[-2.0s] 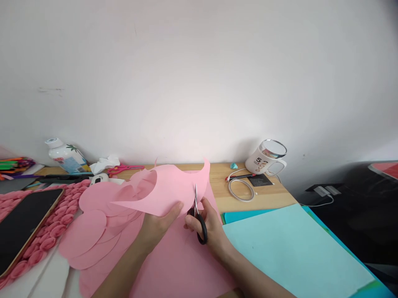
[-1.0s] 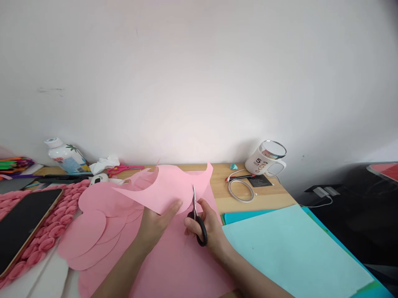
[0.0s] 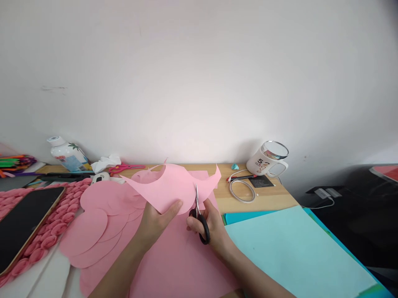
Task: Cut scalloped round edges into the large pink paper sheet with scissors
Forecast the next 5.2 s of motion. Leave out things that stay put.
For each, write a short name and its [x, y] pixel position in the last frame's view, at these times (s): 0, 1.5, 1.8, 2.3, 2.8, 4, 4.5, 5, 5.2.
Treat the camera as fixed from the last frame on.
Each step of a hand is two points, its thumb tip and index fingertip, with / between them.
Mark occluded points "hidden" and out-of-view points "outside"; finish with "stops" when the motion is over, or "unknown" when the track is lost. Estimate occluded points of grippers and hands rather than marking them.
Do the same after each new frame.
left hand: [181, 199]/[180, 188] [183, 202]/[182, 189] [183, 202]/[182, 190] [182, 200]/[180, 188] [184, 202]/[181, 191] [182, 203]/[184, 197] [182, 203]/[181, 190] [182, 202]/[182, 198] [181, 200]/[181, 192]
right hand: [184, 219]/[191, 200] [184, 221]/[190, 200] [183, 220]/[190, 202] [182, 220]/[190, 206] [180, 226]/[193, 212] [183, 224]/[202, 221] [183, 221]/[200, 222] [182, 223]/[198, 224] [180, 225]/[198, 224]

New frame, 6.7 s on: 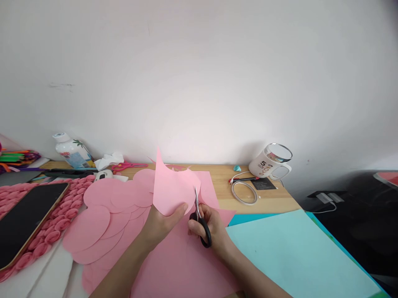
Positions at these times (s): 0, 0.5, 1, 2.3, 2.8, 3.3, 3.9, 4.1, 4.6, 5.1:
left hand: [184, 203]/[184, 189] [187, 201]/[185, 188] [189, 204]/[191, 193] [191, 205]/[192, 201] [189, 205]/[189, 192] [188, 204]/[189, 195] [186, 203]/[186, 194] [185, 200]/[183, 192] [190, 205]/[189, 195] [188, 203]/[188, 193]

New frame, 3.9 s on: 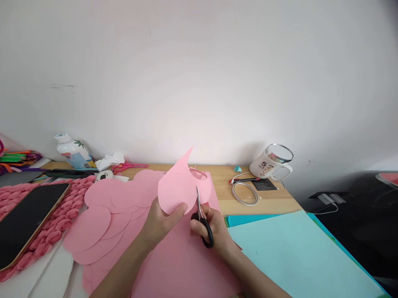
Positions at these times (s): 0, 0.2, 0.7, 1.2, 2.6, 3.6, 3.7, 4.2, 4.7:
left hand: [186, 203]/[187, 194] [186, 201]/[183, 193] [190, 205]/[189, 195] [189, 204]/[188, 194] [189, 202]/[184, 198] [188, 201]/[182, 187] [188, 201]/[182, 187] [186, 201]/[182, 187] [185, 199]/[181, 190]
right hand: [187, 223]/[201, 225] [187, 224]/[200, 227] [187, 225]/[203, 223] [187, 223]/[199, 227] [186, 225]/[196, 229] [189, 223]/[193, 219] [189, 222]/[192, 218] [189, 219]/[192, 220] [189, 219]/[192, 223]

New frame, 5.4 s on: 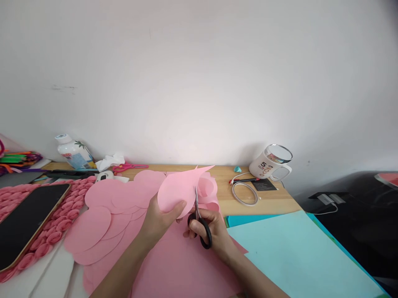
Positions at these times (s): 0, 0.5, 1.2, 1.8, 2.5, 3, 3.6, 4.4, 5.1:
left hand: [187, 203]/[183, 202] [186, 203]/[185, 201] [190, 204]/[188, 205] [188, 206]/[187, 206] [188, 206]/[187, 204] [187, 203]/[185, 200] [185, 199]/[184, 201] [190, 206]/[188, 213] [189, 206]/[185, 218]
right hand: [189, 222]/[191, 233] [190, 223]/[190, 219] [196, 223]/[189, 216] [192, 219]/[194, 221] [192, 220]/[197, 222] [192, 218]/[197, 221] [194, 217]/[198, 221] [192, 224]/[193, 218] [191, 223]/[198, 221]

